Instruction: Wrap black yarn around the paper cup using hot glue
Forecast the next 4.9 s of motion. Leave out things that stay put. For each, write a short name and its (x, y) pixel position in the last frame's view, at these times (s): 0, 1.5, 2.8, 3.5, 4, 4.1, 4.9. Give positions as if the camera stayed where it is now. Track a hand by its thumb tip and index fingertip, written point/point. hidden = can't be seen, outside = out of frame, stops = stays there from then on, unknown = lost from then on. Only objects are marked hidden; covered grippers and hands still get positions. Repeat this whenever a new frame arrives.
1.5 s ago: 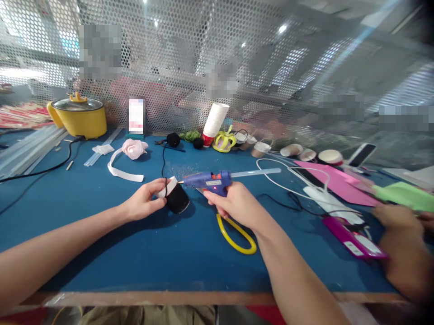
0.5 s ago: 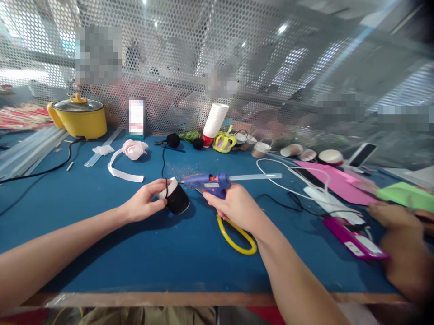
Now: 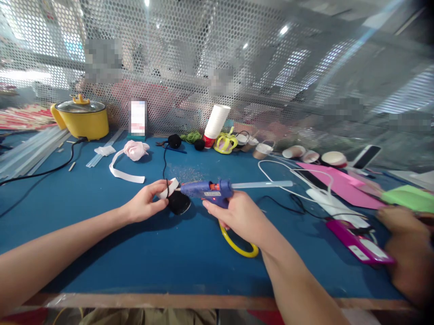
paper cup wrapped in black yarn: (178, 199) (177, 200) (183, 205) (182, 205) (178, 208) stops
blue hot glue gun: (212, 191) (207, 175) stops
black yarn strand: (165, 165) (164, 164) (177, 166) stops
left hand: (170, 200)/(166, 204) (170, 202)/(173, 203) (175, 205)/(181, 201) (175, 206)/(180, 204) (180, 206)/(182, 199) (179, 205)/(180, 202) (176, 205)/(180, 198)
right hand: (203, 202)/(214, 214) (165, 178)/(173, 188) (189, 180)/(192, 185) (189, 179)/(190, 189) (184, 187)/(185, 193) (181, 190)/(182, 195) (184, 187)/(183, 190)

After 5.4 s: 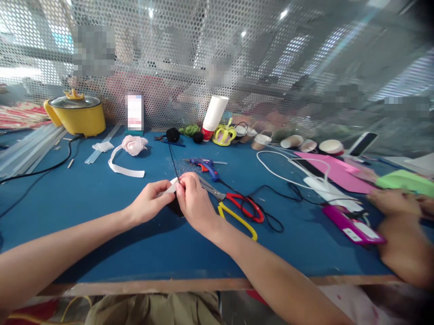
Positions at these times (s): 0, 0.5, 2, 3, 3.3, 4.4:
paper cup wrapped in black yarn: (176, 199) (180, 199) (178, 189) stops
blue hot glue gun: (205, 166) (205, 166) (217, 169) (209, 184) stops
black yarn strand: (174, 162) (166, 171) (160, 160) stops
left hand: (178, 193)/(171, 199) (178, 195)/(174, 198) (171, 189)/(168, 191) (172, 186)/(168, 189) (171, 186)/(168, 189) (171, 190)/(166, 192)
right hand: (180, 184)/(179, 188) (157, 162)/(159, 164) (204, 180)/(204, 180) (201, 195)/(199, 193) (200, 196)/(201, 198) (203, 193)/(201, 196)

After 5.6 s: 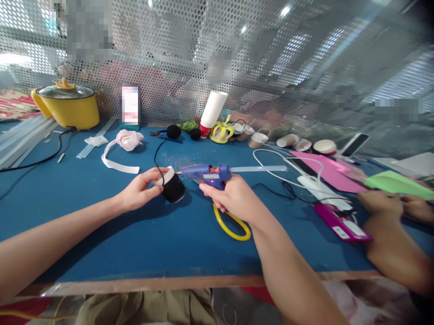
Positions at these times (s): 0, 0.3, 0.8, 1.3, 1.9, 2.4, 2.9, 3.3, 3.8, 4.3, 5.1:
blue hot glue gun: (210, 174) (210, 174) (210, 175) (206, 182) (210, 174) (209, 172) (210, 177) (205, 184) (210, 173) (209, 169) (197, 164)
left hand: (164, 187)/(162, 190) (164, 187)/(161, 189) (164, 187)/(161, 189) (166, 185)/(166, 187) (167, 187)/(163, 191) (166, 188)/(163, 191) (166, 187)/(160, 191) (165, 186)/(162, 190) (165, 188)/(159, 191) (165, 187)/(160, 191) (165, 197)/(165, 200)
right hand: (200, 185)/(207, 193) (200, 185)/(206, 194) (201, 186)/(208, 196) (198, 193)/(199, 196) (201, 184)/(207, 193) (201, 182)/(207, 192) (200, 188)/(205, 192) (197, 194)/(202, 201) (200, 184)/(208, 193) (200, 179)/(206, 184) (190, 157)/(198, 167)

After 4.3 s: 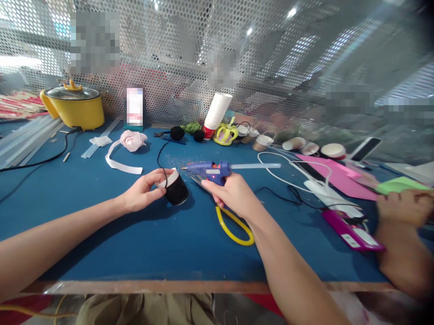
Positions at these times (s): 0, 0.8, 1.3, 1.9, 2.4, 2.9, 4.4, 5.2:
blue hot glue gun: (212, 172) (200, 166) (202, 167) (207, 170) stops
black yarn strand: (159, 158) (159, 158) (164, 161) (178, 162) (174, 159) (174, 159) (176, 159) (171, 156)
left hand: (167, 188)/(163, 192) (167, 198)/(167, 201) (169, 193)/(172, 192) (170, 188)/(177, 185) (171, 190)/(173, 192) (170, 192)/(173, 194) (174, 198)/(179, 193) (172, 194)/(176, 195)
right hand: (203, 181)/(209, 186) (194, 158)/(201, 169) (174, 168)/(173, 174) (191, 169)/(190, 169) (189, 171)/(190, 175) (186, 172)/(186, 180) (182, 177)/(181, 180) (177, 169)/(178, 174)

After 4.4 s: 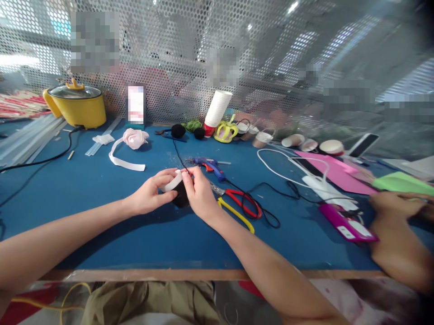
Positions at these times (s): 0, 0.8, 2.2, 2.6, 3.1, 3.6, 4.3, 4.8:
paper cup wrapped in black yarn: (179, 190) (181, 191) (181, 185) (177, 180) stops
blue hot glue gun: (210, 167) (210, 167) (216, 153) (213, 172) (207, 179) (205, 180) (211, 175) (211, 176)
left hand: (177, 193)/(182, 188) (176, 190)/(179, 191) (174, 185)/(174, 188) (171, 180)/(170, 182) (171, 180)/(171, 182) (172, 180)/(172, 181) (171, 182)/(173, 183) (170, 183)/(173, 182)
right hand: (185, 173)/(184, 176) (180, 165)/(181, 170) (211, 164)/(213, 160) (203, 183)/(205, 187) (200, 188)/(201, 190) (200, 189)/(201, 192) (202, 185)/(207, 192) (203, 186)/(208, 195)

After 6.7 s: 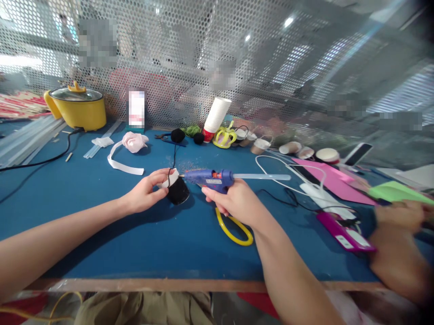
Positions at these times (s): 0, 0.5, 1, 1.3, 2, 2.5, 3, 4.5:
blue hot glue gun: (213, 180) (213, 180) (213, 182) (210, 186) (214, 181) (212, 179) (214, 162) (213, 165)
black yarn strand: (174, 159) (174, 159) (174, 159) (174, 159) (174, 159) (174, 159) (174, 159) (187, 156)
left hand: (169, 190)/(171, 190) (169, 190)/(170, 191) (169, 191)/(172, 190) (169, 189)/(169, 191) (170, 190)/(172, 191) (169, 190)/(174, 190) (168, 193)/(177, 190) (172, 189)/(184, 177)
right hand: (203, 188)/(211, 199) (203, 190)/(210, 200) (202, 192)/(210, 202) (200, 196)/(208, 206) (204, 190)/(211, 201) (203, 186)/(209, 197) (210, 165)/(212, 172) (188, 167)/(191, 171)

